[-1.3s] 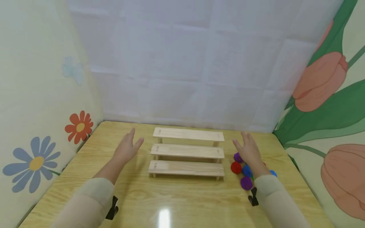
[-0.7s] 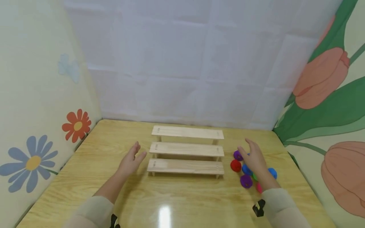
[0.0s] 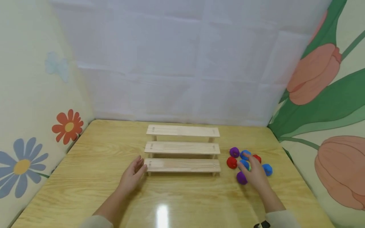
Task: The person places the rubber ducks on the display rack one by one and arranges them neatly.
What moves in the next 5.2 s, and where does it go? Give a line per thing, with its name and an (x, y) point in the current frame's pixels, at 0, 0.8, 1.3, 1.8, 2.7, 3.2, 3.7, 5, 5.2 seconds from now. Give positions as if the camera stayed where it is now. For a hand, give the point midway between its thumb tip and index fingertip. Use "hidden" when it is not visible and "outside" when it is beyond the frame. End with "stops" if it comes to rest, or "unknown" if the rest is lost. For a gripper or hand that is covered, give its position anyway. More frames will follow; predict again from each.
pink rubber duck: (258, 184) (258, 184) (258, 184) (259, 183) (259, 180) (251, 169) (227, 152) (182, 128) (178, 128)
right hand: (229, 156) (241, 172) (246, 179) (245, 181) (245, 177) (237, 167) (214, 150) (169, 127) (165, 127)

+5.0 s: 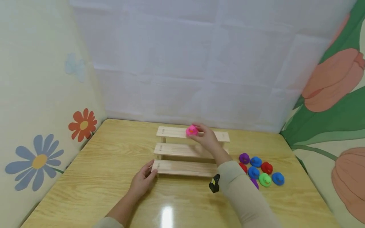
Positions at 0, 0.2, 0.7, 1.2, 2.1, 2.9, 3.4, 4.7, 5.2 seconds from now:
pink rubber duck: (192, 131) (188, 131) (179, 131) (177, 130) stops
right hand: (179, 130) (174, 129) (166, 129) (163, 129) (166, 129) (184, 128) (199, 135) (234, 159) (238, 170)

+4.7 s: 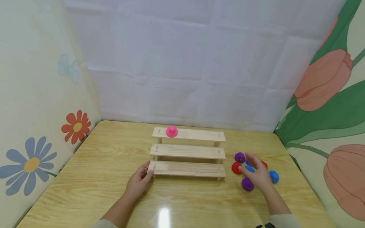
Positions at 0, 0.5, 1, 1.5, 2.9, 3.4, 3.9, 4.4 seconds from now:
purple rubber duck: (248, 184) (248, 184) (248, 184) (248, 184) (241, 177) (235, 164) (225, 151) (214, 139)
right hand: (230, 158) (234, 169) (233, 175) (233, 182) (228, 174) (222, 161) (212, 148) (201, 136)

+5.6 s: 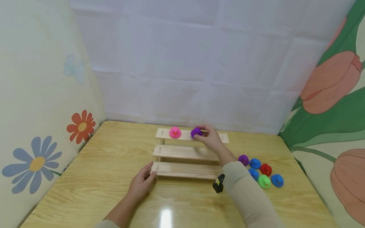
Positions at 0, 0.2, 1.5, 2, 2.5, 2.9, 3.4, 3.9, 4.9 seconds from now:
right hand: (184, 130) (182, 131) (182, 132) (193, 133) (203, 136) (218, 139) (234, 145) (248, 151) (263, 171)

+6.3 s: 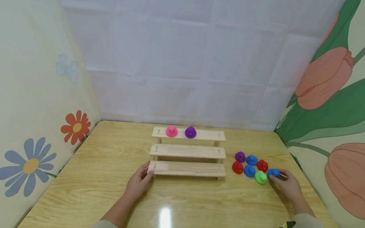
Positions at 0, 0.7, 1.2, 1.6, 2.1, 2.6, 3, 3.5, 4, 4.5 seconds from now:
blue rubber duck: (274, 174) (270, 163) (261, 152) (249, 146) (235, 139) (224, 134) (217, 133) (211, 132) stops
right hand: (260, 170) (257, 160) (247, 149) (236, 143) (223, 136) (212, 133) (204, 131) (198, 131) (195, 131) (195, 132)

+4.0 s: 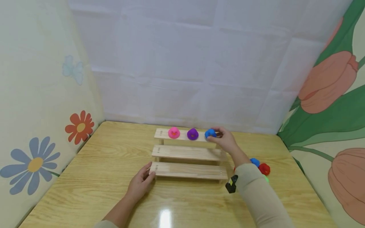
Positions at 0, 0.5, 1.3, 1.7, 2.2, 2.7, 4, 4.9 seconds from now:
right hand: (197, 133) (197, 133) (198, 134) (202, 135) (211, 138) (228, 146) (248, 170) (248, 178)

